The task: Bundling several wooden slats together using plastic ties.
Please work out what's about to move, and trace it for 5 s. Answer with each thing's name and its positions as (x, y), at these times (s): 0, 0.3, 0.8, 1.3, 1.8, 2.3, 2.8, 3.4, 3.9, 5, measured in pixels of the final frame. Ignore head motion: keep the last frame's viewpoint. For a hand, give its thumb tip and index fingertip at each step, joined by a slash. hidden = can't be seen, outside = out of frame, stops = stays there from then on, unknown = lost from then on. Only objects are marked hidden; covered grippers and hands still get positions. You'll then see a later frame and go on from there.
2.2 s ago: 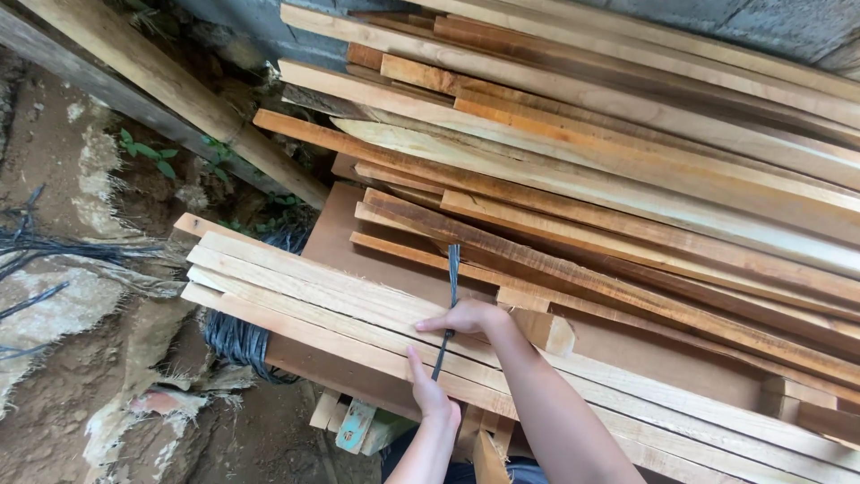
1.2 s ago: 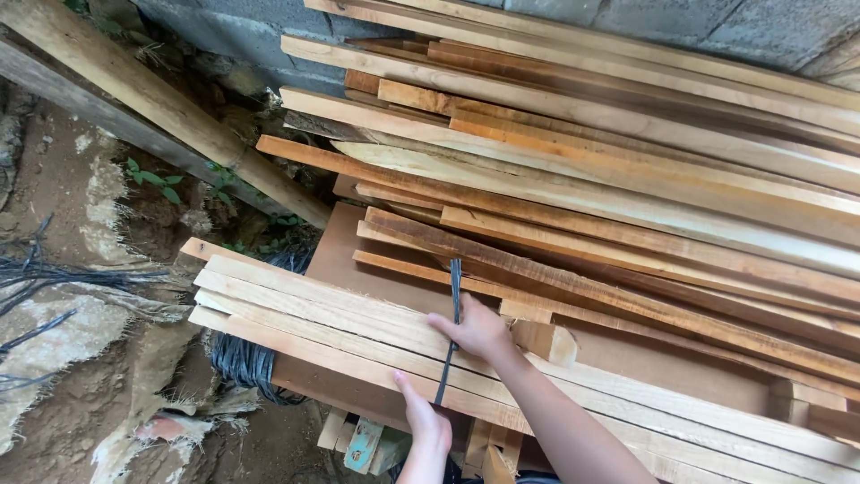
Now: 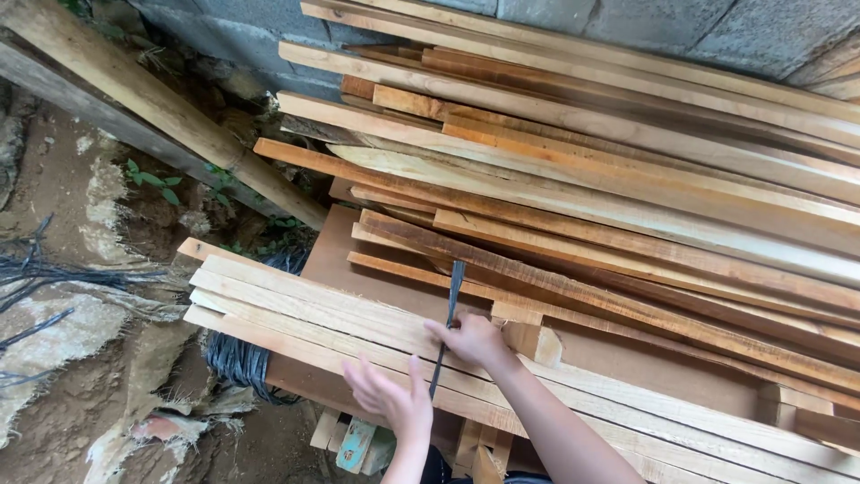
bundle of pale wooden slats: (605, 419) (604, 420) (605, 418) (608, 398) (608, 398) (608, 398) (608, 398) (608, 398) (605, 397) (591, 410)
black plastic tie: hidden hidden hidden hidden (276, 402) (273, 368) (290, 393) (529, 368) (563, 412) (777, 475)
left hand: (412, 358)/(355, 353) (382, 379)/(392, 375) (387, 376)/(402, 368) (395, 372)/(399, 373) (275, 400)/(282, 393) (250, 378)/(257, 367) (265, 392)/(264, 366) (401, 406)/(399, 391) (493, 413)/(486, 368) outside/(722, 412)
right hand: (432, 315)/(448, 324) (415, 349)/(444, 335) (415, 351)/(446, 341) (410, 349)/(442, 292) (268, 416)/(277, 388) (280, 352)/(286, 353) (337, 406)/(345, 401) (614, 434)/(613, 425) (634, 472)/(641, 437) (756, 477)/(718, 477)

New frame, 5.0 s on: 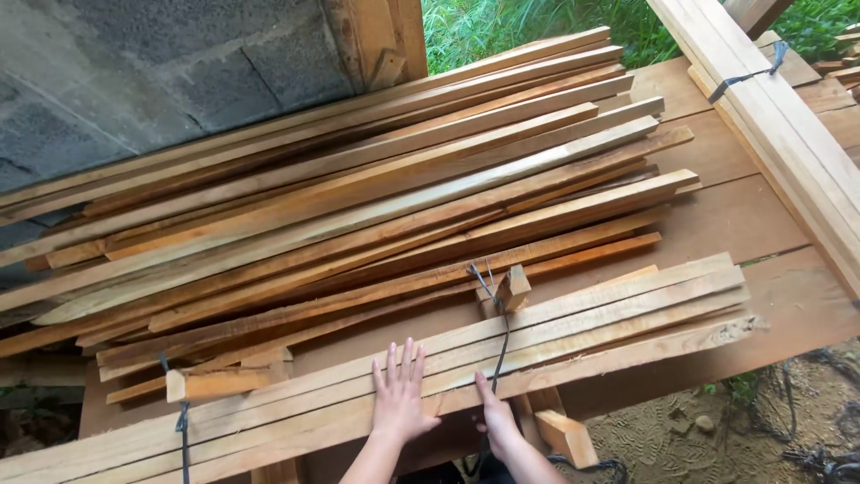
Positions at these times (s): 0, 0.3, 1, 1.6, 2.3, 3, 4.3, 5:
bundle of pale wooden slats: (356, 403) (355, 400) (374, 391) (382, 396) (376, 394) (362, 395) stops
black plastic tie: (500, 363) (501, 363) (507, 359) (510, 363) (508, 367) (505, 371) (514, 458) hidden
left hand: (438, 421)/(417, 345) (437, 422)/(420, 347) (470, 320)/(458, 337) (480, 336)/(460, 353) (479, 410)/(453, 325) (470, 408)/(453, 327) (475, 413)/(456, 328) (462, 341)/(450, 321)
right hand: (479, 375)/(471, 392) (479, 374)/(471, 392) (485, 376)/(481, 372) (490, 376)/(482, 373) (490, 370)/(480, 367) (485, 378)/(477, 408) (529, 466)/(530, 473) (477, 387)/(483, 378)

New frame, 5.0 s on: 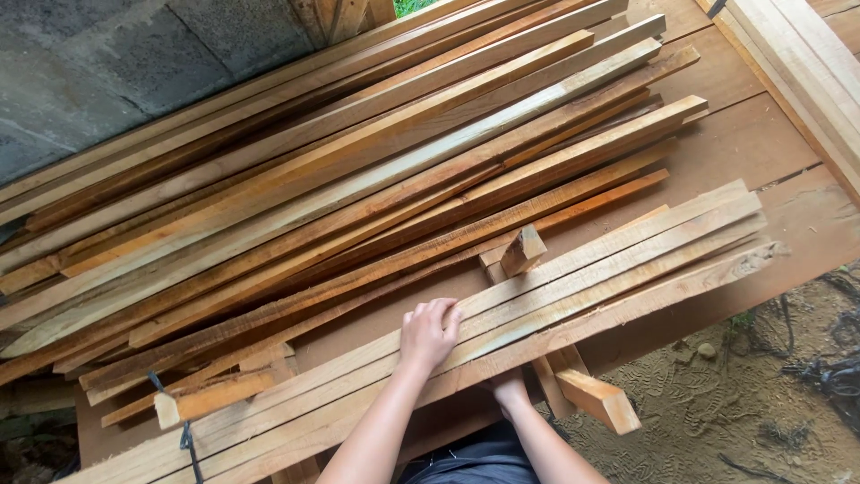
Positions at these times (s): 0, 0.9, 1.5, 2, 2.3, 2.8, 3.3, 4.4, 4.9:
black plastic tie: hidden (454, 283) (449, 279) (448, 281) (455, 314) (452, 309) (446, 309) (442, 290) (451, 288)
left hand: (471, 315)/(454, 293) (460, 288)/(463, 297) (450, 290)/(453, 295) (451, 292)/(453, 298) (448, 292)/(449, 299) (455, 278)/(453, 299) (451, 280)/(445, 302) (422, 282)/(427, 284) (447, 281)/(453, 295)
right hand: (488, 355)/(492, 344) (490, 372)/(497, 358) (492, 369)/(492, 387) (488, 378)/(484, 372) (480, 345)/(484, 324) (471, 326)/(476, 330) (464, 319)/(469, 323) (453, 291)/(458, 312) (457, 285)/(453, 297)

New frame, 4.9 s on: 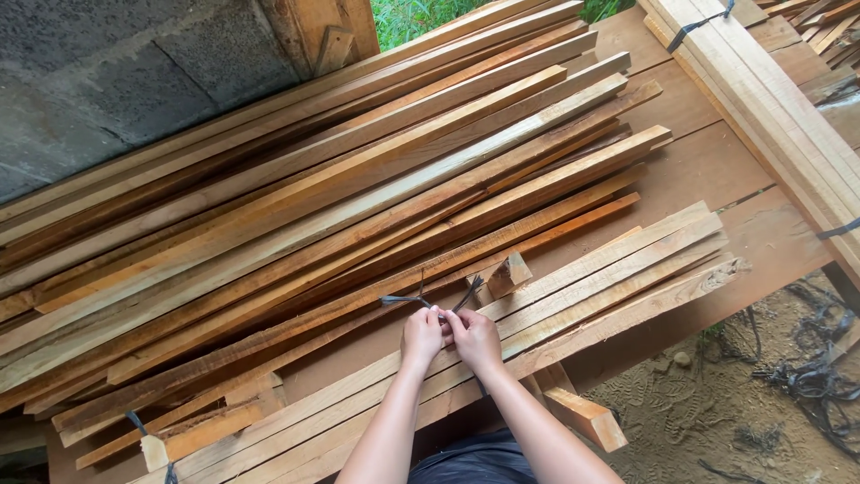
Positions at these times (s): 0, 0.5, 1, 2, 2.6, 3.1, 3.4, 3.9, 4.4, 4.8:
black plastic tie: (441, 313) (446, 315) (438, 313) (431, 307) (447, 317) (452, 334) (452, 332) (444, 319) (448, 325) (445, 331)
left hand: (436, 306)/(442, 319) (444, 312)/(444, 324) (443, 314)/(446, 321) (432, 311)/(436, 321) (445, 295)/(451, 311) (436, 300)/(442, 309) (437, 295)/(444, 308) (447, 291)/(449, 308) (436, 294)/(441, 304) (435, 297)/(441, 308)
right hand: (447, 311)/(444, 323) (447, 303)/(445, 312) (455, 330)/(449, 311) (437, 315)/(432, 308) (456, 319)/(455, 328) (463, 341)/(467, 348) (448, 339)/(460, 331) (445, 331)/(452, 334) (451, 340)/(448, 344) (444, 353)/(449, 354)

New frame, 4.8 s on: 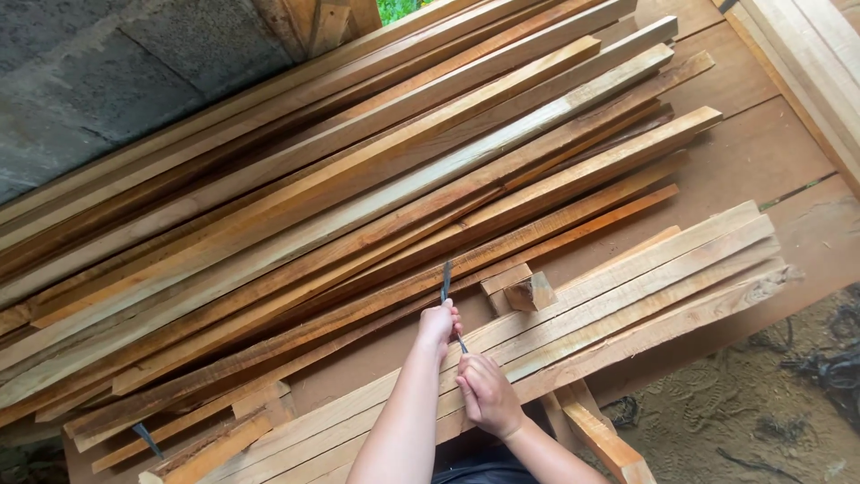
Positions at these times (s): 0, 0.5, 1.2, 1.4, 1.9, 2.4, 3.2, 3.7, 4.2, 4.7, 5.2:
black plastic tie: (460, 343) (459, 339) (463, 341) (460, 344) (445, 317) (446, 324) (458, 333) (461, 332) (464, 334) (462, 335) (461, 342)
left hand: (449, 298)/(455, 310) (456, 308)/(462, 319) (446, 296)/(452, 307) (442, 297)/(451, 307) (430, 296)/(442, 301) (443, 331)/(449, 322) (451, 332)/(457, 331) (453, 334)/(454, 331) (450, 332)/(454, 333) stops
right hand: (458, 378)/(462, 379) (445, 374)/(450, 374) (464, 372)/(465, 371) (461, 373)/(462, 373) (451, 329)/(452, 323) (449, 328)/(447, 330) (451, 326)/(456, 328) (458, 335)/(455, 328) (456, 335)/(462, 341) (448, 348)/(464, 347) (465, 349)/(477, 358)

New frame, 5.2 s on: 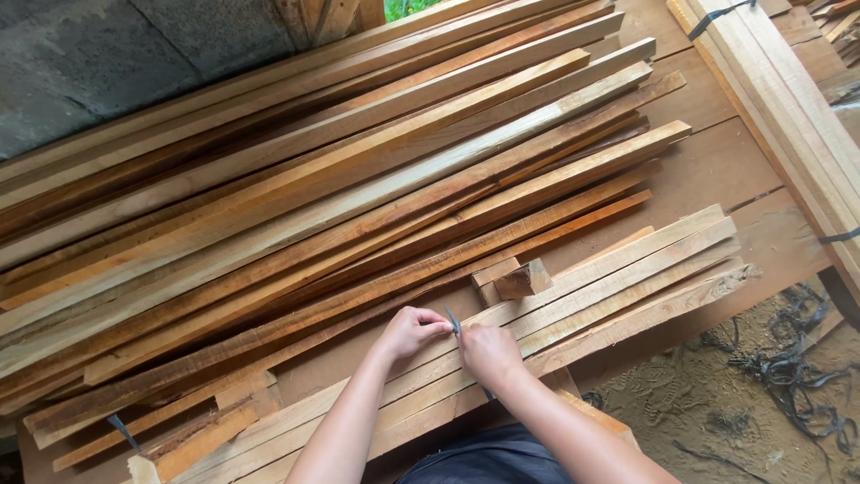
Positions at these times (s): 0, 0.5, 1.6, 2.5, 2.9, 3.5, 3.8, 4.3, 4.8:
left hand: (445, 326)/(447, 326) (438, 322)/(439, 324) (457, 321)/(455, 320) (457, 320)/(459, 320) (460, 323)/(460, 323) (454, 316)/(458, 323) (452, 328)/(459, 328) (455, 320)/(458, 318) (430, 434)/(421, 362)
right hand: (462, 336)/(473, 344) (463, 348)/(473, 358) (450, 305)/(455, 304) (459, 301)/(465, 300) (449, 295)/(453, 307) (445, 286)/(449, 302) (443, 286)/(448, 300) (446, 279)/(452, 275) (452, 409)/(472, 348)

